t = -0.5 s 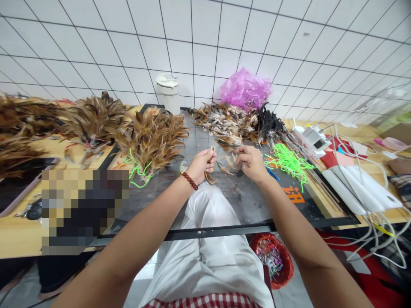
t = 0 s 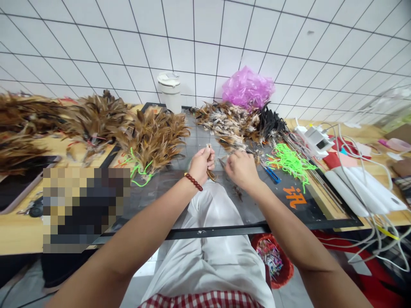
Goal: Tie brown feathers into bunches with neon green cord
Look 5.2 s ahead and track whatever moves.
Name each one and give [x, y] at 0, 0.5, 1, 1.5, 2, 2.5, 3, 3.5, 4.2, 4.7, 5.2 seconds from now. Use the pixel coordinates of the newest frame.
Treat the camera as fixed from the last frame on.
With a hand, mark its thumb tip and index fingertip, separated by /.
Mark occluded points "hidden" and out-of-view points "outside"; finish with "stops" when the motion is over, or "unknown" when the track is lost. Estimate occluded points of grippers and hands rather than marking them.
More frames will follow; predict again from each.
small bunch of brown feathers: [209, 164] [207, 163] [215, 168] [218, 171] [217, 170] [219, 171] [207, 162] [206, 161] [208, 162] [203, 159] [208, 165]
left hand: [211, 146]/[212, 153] [206, 144]/[208, 151] [218, 150]/[220, 156] [222, 155]/[224, 159] [219, 156]/[222, 161] [225, 158]/[224, 165] [211, 145]/[212, 152] [211, 146]/[212, 153] [213, 148]/[214, 153] [208, 149]/[210, 155] [217, 148]/[216, 155]
right hand: [228, 163]/[229, 164] [225, 166]/[225, 166] [223, 163]/[222, 164] [222, 162]/[222, 164] [218, 168]/[218, 167] [226, 157]/[229, 160] [233, 156]/[229, 154] [229, 155]/[226, 156] [230, 157]/[226, 156] [217, 160]/[216, 160] [232, 151]/[230, 148]

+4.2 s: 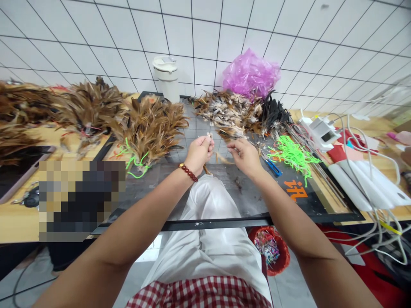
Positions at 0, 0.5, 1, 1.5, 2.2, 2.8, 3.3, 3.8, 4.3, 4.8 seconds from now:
small bunch of brown feathers: [207, 154] [203, 151] [207, 157] [211, 157] [214, 160] [216, 162] [214, 159] [207, 155] [214, 160] [213, 159]
left hand: [212, 139]/[213, 144] [207, 140]/[210, 146] [216, 139]/[215, 146] [220, 141]/[219, 148] [225, 150]/[226, 158] [231, 149]/[227, 158] [223, 144]/[220, 151] [213, 140]/[213, 147] [221, 143]/[222, 149] [220, 142]/[221, 145]
right hand: [230, 149]/[226, 148] [217, 152]/[215, 152] [232, 142]/[230, 139] [226, 146]/[226, 148] [227, 149]/[226, 152] [229, 147]/[224, 146] [228, 143]/[228, 148] [225, 155]/[224, 158] [221, 147]/[222, 150] [218, 156]/[212, 146]

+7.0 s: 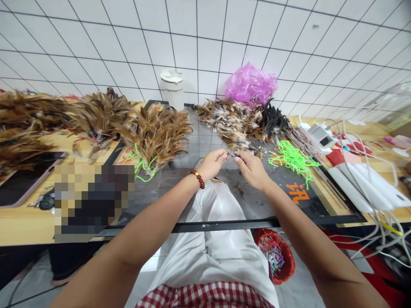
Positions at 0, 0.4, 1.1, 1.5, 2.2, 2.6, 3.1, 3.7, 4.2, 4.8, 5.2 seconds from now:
small bunch of brown feathers: [219, 165] [218, 164] [220, 162] [221, 168] [214, 162] [221, 165] [222, 164] [222, 165] [222, 167] [225, 171] [217, 164]
blue thread snips: [237, 157] [243, 157] [257, 160] [264, 165] [280, 175] stops
left hand: [227, 156]/[227, 161] [226, 153]/[226, 159] [231, 149]/[229, 157] [238, 154]/[232, 161] [220, 145]/[220, 153] [227, 148]/[227, 152] [231, 147]/[229, 157] [230, 148]/[230, 155] [233, 152]/[233, 160] [238, 155]/[236, 164] [224, 144]/[222, 153]
right hand: [236, 158]/[231, 155] [243, 157]/[238, 157] [255, 163]/[249, 158] [233, 153]/[232, 154] [241, 154]/[235, 155] [231, 158]/[225, 158] [235, 149]/[231, 146] [237, 151]/[235, 154] [236, 150]/[234, 146] [233, 153]/[234, 157] [259, 148]/[256, 148]

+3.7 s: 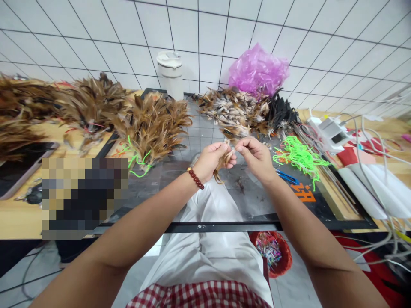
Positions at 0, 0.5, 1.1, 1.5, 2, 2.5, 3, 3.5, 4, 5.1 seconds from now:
left hand: [231, 144]/[231, 152] [235, 148]/[234, 157] [240, 152]/[237, 161] [225, 139]/[222, 149] [226, 142]/[224, 150] [230, 149]/[233, 156] [232, 147]/[233, 155] [229, 142]/[226, 150] [230, 145]/[230, 152] [229, 145]/[227, 152]
right hand: [238, 147]/[237, 150] [237, 146]/[236, 141] [234, 149]/[235, 154] [264, 144]/[260, 144] [261, 142]/[257, 142] [242, 148]/[237, 143] [238, 146]/[237, 142] [242, 149]/[243, 151] [238, 149]/[238, 151] [236, 152]/[235, 154]

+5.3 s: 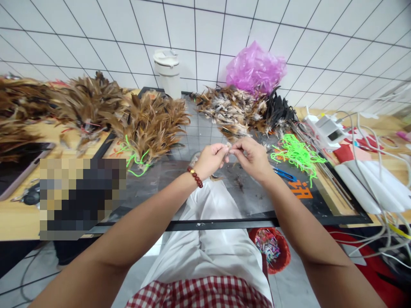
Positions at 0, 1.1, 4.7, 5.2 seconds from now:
blue thread snips: [284, 175] [284, 175] [239, 153] [247, 148]
right hand: [233, 151]/[231, 153] [244, 136]/[244, 144] [235, 149]/[234, 158] [243, 146]/[245, 154]

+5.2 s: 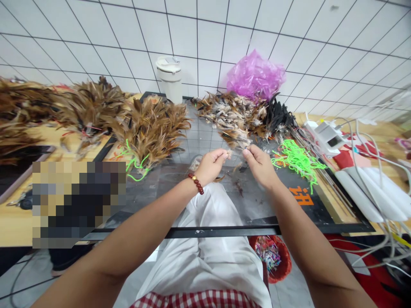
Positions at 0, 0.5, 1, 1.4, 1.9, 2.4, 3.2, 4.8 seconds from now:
small bunch of brown feathers: [220, 165] [218, 165] [216, 163] [222, 158] [228, 154] [232, 158] [221, 174] [214, 155]
blue thread snips: [247, 154] [270, 183] [283, 185] stops
right hand: [244, 151]/[245, 159] [268, 186]/[263, 176] [230, 157]/[220, 150] [243, 151]/[238, 153] [247, 150]/[242, 152] [243, 153]/[237, 156] [239, 156]/[232, 159] [237, 143]/[235, 145]

